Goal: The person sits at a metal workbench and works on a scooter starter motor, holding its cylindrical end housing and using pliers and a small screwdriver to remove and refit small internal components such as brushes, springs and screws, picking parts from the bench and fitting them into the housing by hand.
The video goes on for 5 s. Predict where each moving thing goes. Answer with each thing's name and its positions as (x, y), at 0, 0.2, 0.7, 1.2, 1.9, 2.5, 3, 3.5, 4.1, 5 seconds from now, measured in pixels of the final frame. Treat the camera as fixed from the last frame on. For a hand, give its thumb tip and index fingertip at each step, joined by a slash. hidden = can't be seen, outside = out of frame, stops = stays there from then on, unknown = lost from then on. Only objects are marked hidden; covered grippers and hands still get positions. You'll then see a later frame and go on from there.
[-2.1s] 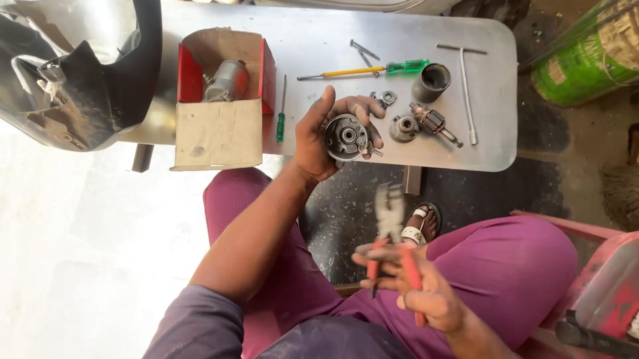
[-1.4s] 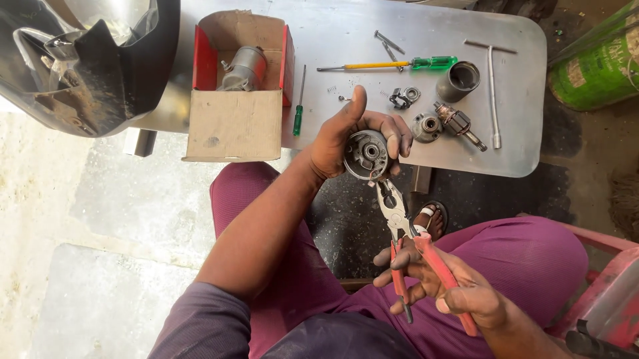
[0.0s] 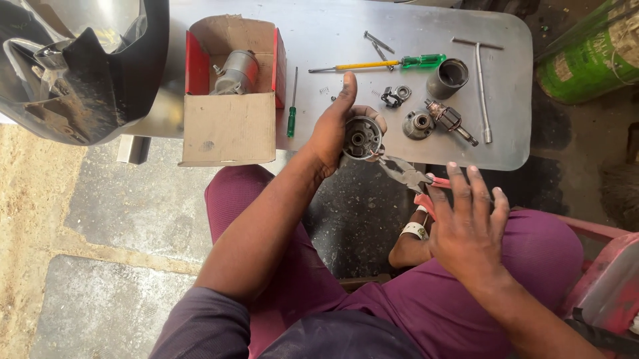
round metal starter motor end housing: (361, 138) (350, 133) (354, 133) (358, 127) (359, 126) (357, 124) stops
red-handled pliers: (424, 187) (482, 138) (481, 99) (490, 96) stops
left hand: (344, 77)/(374, 125) (326, 73)/(368, 123) (326, 74)/(372, 123) (323, 72)/(376, 114) (325, 72)/(375, 112) (320, 74)/(369, 108) stops
right hand: (440, 208)/(439, 182) (471, 175)/(475, 144) (477, 123)/(490, 105) (389, 148)/(386, 144) (394, 137)/(389, 135) (391, 135)/(385, 129) (378, 136)/(382, 126) (377, 132)/(376, 129) (385, 124)/(374, 136) (383, 128)/(375, 135)

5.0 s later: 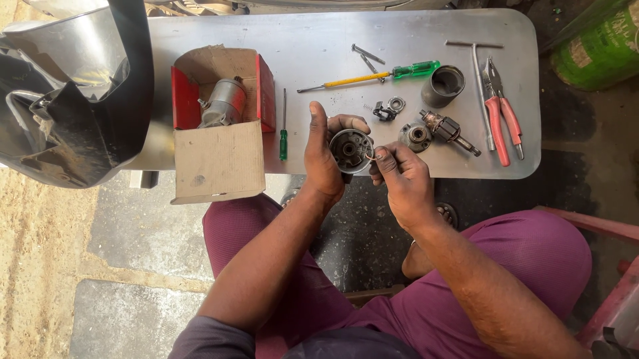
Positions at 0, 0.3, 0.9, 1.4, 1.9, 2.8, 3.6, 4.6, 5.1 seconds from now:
round metal starter motor end housing: (350, 151) (343, 147) (354, 157) (349, 150) (357, 163) (348, 145) (341, 144) (344, 145) (347, 150)
left hand: (309, 108)/(362, 132) (298, 105)/(353, 127) (320, 109)/(370, 139) (313, 108)/(354, 128) (323, 111)/(371, 145) (302, 98)/(360, 125) (291, 99)/(352, 123) (300, 102)/(356, 127) (305, 105)/(356, 127)
right hand: (381, 154)/(373, 160) (370, 164)/(369, 157) (381, 177)/(383, 164) (378, 162)/(377, 147) (380, 178)/(377, 178) (373, 163)/(378, 146) (373, 160)/(367, 153) (375, 148)/(364, 158) (372, 165)/(372, 146)

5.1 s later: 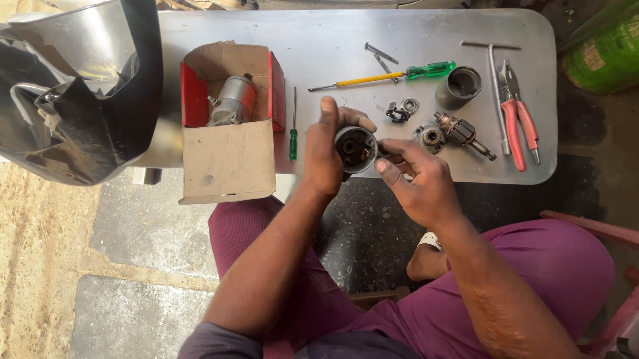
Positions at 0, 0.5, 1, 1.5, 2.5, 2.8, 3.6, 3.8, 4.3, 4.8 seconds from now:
round metal starter motor end housing: (355, 150) (362, 157) (360, 158) (355, 150) (368, 130) (365, 129) (365, 133) (367, 136) (376, 150) (365, 145)
left hand: (314, 101)/(365, 126) (340, 109)/(375, 139) (337, 101)/(378, 144) (329, 96)/(371, 136) (378, 164)/(376, 142) (375, 160)/(372, 140) (371, 162)/(373, 139) (372, 164)/(373, 142) (380, 181)/(382, 161) (376, 167)/(373, 151)
right hand: (380, 165)/(381, 145) (381, 175)/(382, 156) (381, 175)/(383, 165) (377, 172)/(383, 156) (390, 158)/(399, 143) (391, 155)/(392, 141) (391, 155)/(394, 138) (390, 156)/(395, 140) (391, 169)/(386, 173) (395, 167)/(393, 147)

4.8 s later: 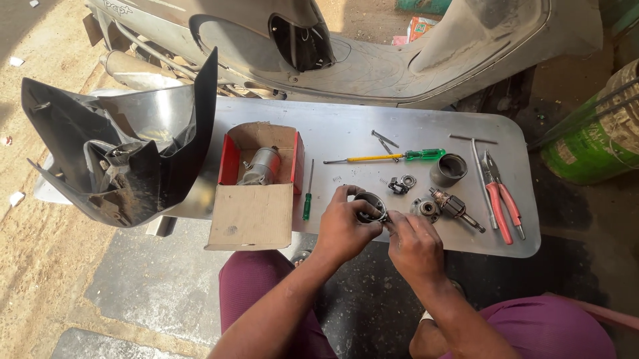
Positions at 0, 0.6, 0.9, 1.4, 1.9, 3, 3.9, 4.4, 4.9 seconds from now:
round metal starter motor end housing: (368, 208) (383, 218) (377, 212) (378, 211) (375, 210) (377, 218) (372, 204) (372, 205) (368, 212)
left hand: (377, 227)/(375, 214) (382, 242)/(389, 229) (380, 235)/(383, 221) (379, 237)/(380, 222) (378, 235)/(381, 220) (379, 243)/(381, 229) (382, 225)/(379, 214) (381, 225)/(379, 213) (377, 231)/(374, 219)
right hand: (394, 229)/(392, 212) (396, 236)/(387, 243) (392, 230)/(394, 221) (397, 231)/(384, 239) (387, 228)/(391, 219) (389, 237)/(381, 244) (398, 223)/(396, 213) (390, 218)/(391, 217) (388, 228)/(388, 221)

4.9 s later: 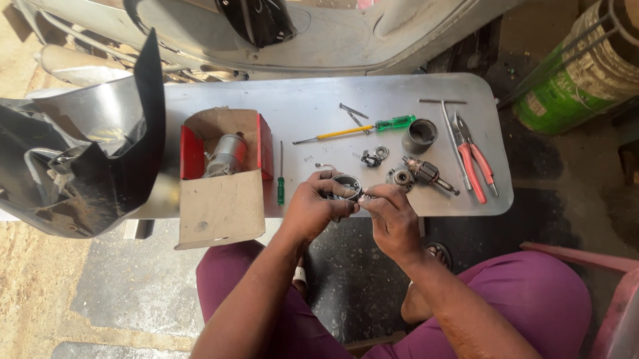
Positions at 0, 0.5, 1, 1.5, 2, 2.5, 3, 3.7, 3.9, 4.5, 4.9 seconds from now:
round metal starter motor end housing: (344, 189) (351, 180) (349, 191) (343, 190) (358, 194) (354, 190) (359, 195) (360, 194) (356, 192) (351, 186) (349, 186)
left hand: (355, 208)/(352, 196) (360, 202)/(356, 188) (361, 207)/(354, 194) (354, 207)/(350, 200) (359, 216)/(362, 209) (357, 211)/(359, 200) (358, 215)/(363, 207) (358, 214)/(364, 205) (356, 216)/(363, 204) (359, 208)/(358, 197) (359, 208)/(357, 197)
right hand: (366, 204)/(365, 197) (379, 184)/(369, 197) (373, 198)/(376, 191) (367, 204)/(368, 189) (373, 208)/(369, 215) (371, 204)/(379, 197) (367, 210)/(372, 208) (370, 210)/(380, 204) (370, 212)/(371, 205) (381, 199)/(382, 184) (380, 193)/(375, 192)

